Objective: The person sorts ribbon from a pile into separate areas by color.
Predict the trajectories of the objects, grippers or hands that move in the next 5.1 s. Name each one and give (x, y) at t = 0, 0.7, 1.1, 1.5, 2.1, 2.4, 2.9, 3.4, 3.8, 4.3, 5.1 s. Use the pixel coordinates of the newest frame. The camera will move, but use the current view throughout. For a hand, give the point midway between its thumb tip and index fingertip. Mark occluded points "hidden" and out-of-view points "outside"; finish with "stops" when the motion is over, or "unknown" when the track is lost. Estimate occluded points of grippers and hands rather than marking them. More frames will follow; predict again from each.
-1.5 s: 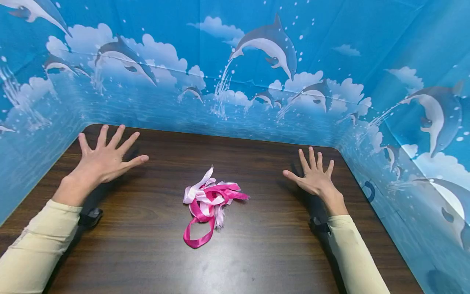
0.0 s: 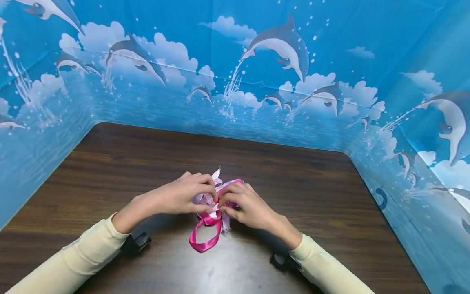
light lavender satin ribbon: (214, 208) (218, 202) (222, 188) (228, 170) (231, 144) (232, 141) (231, 147) stops
left hand: (206, 209) (206, 206) (193, 191) (176, 171) (147, 141) (136, 132) (137, 130) (142, 133) (141, 132) (145, 123) (204, 199)
right hand: (215, 210) (219, 204) (241, 192) (271, 170) (316, 144) (326, 143) (322, 156) (315, 152) (313, 152) (324, 148) (246, 195)

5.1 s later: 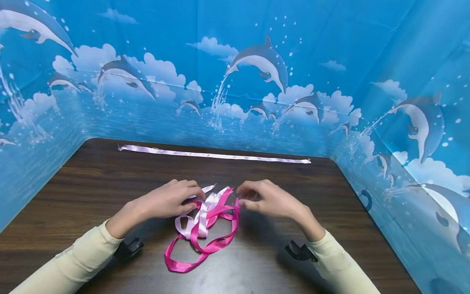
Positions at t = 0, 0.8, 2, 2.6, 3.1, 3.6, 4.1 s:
light lavender satin ribbon: (203, 213) (208, 211) (224, 186) (223, 161) (217, 157) stops
left hand: (194, 205) (205, 202) (194, 188) (164, 156) (143, 148) (136, 148) (143, 152)
right hand: (234, 199) (203, 220) (243, 190) (271, 169) (282, 167) (289, 164) (285, 161)

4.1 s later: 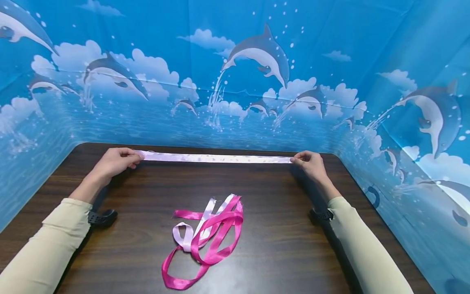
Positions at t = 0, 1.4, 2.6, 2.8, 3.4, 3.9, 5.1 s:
light lavender satin ribbon: (216, 159) (219, 164) (218, 166) stops
light lavender satin ribbon: (179, 229) (179, 229) (179, 229) (184, 236) (187, 238) (209, 210) (223, 211)
left hand: (137, 156) (134, 157) (188, 201) (190, 227) (192, 225) (209, 192) (219, 207)
right hand: (288, 159) (302, 152) (275, 165) (269, 170) (242, 198) (206, 218) (226, 220)

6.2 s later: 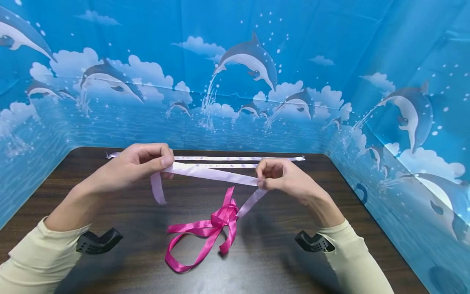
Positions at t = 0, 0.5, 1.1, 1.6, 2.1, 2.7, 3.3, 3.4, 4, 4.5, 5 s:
light lavender satin ribbon: (217, 175) (208, 154) (211, 151) (212, 158) (213, 168) (212, 172) stops
hot pink satin ribbon: (225, 216) (225, 216) (225, 216) (225, 216) (225, 216) (225, 216) (225, 216) (225, 216) (225, 216) (225, 216) (231, 206)
left hand: (164, 169) (146, 149) (139, 142) (136, 149) (139, 158) (140, 165) (139, 162) (137, 159) (155, 154) (182, 178) (204, 198)
right hand: (254, 183) (257, 166) (276, 160) (286, 163) (284, 167) (286, 168) (288, 167) (291, 165) (269, 163) (232, 198) (229, 206)

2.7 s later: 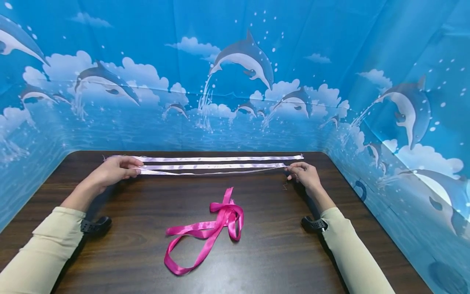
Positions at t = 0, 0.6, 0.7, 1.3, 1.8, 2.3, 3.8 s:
hot pink satin ribbon: (228, 209) (228, 209) (228, 209) (228, 209) (228, 209) (228, 206) (217, 171)
left hand: (137, 168) (136, 165) (134, 162) (152, 157) (179, 180) (201, 200) (167, 186)
right hand: (285, 167) (286, 166) (289, 164) (267, 163) (231, 199) (228, 207) (271, 158)

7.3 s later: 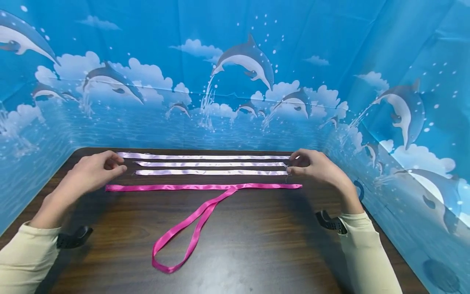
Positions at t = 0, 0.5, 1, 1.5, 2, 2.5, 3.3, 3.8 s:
hot pink satin ribbon: (164, 269) (164, 269) (161, 273) (191, 261) (198, 243) (200, 206) (209, 190) (207, 191)
left hand: (119, 168) (165, 245) (154, 278) (175, 264) (173, 248) (139, 209) (127, 189) (123, 193)
right hand: (283, 168) (239, 215) (218, 242) (194, 261) (214, 241) (253, 204) (281, 188) (283, 186)

